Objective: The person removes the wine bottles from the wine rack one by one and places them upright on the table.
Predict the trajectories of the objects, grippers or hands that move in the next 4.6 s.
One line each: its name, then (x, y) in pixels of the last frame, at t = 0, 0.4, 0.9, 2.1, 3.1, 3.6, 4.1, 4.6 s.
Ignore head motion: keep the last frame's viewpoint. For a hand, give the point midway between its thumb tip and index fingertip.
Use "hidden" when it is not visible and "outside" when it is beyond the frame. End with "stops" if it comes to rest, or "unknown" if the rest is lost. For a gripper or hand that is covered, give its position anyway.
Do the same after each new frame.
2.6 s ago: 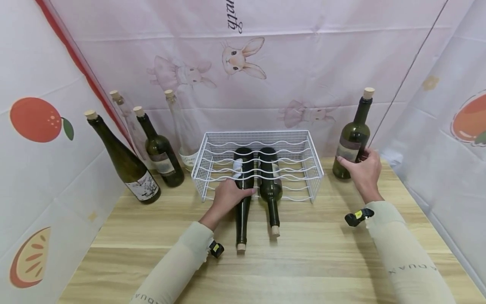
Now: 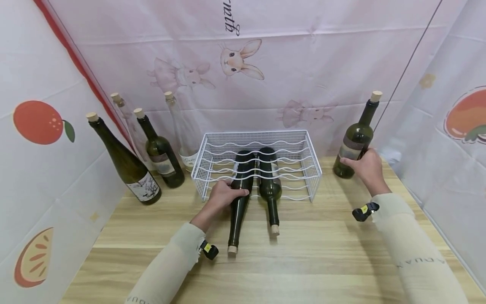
tall tapered green wine bottle: (241, 188) (241, 189) (239, 190) (234, 196) (227, 204) (221, 207) (214, 207) (208, 208)
left hand: (240, 192) (239, 192) (237, 193) (231, 194) (225, 202) (220, 204) (214, 206) (209, 206)
right hand: (346, 154) (350, 158) (350, 163) (330, 158) (319, 160) (314, 161) (308, 163) (299, 167)

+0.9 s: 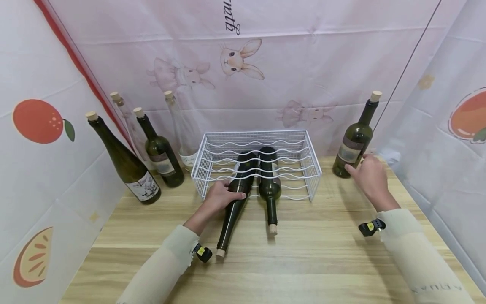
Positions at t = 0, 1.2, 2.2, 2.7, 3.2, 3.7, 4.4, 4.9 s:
tall tapered green wine bottle: (239, 190) (233, 196) (227, 203) (221, 206) (214, 207) (208, 208) (201, 205) (201, 206)
left hand: (237, 193) (231, 194) (224, 201) (220, 204) (214, 206) (209, 206) (200, 202) (200, 204)
right hand: (350, 163) (330, 158) (319, 160) (314, 161) (308, 162) (299, 166) (284, 176) (259, 193)

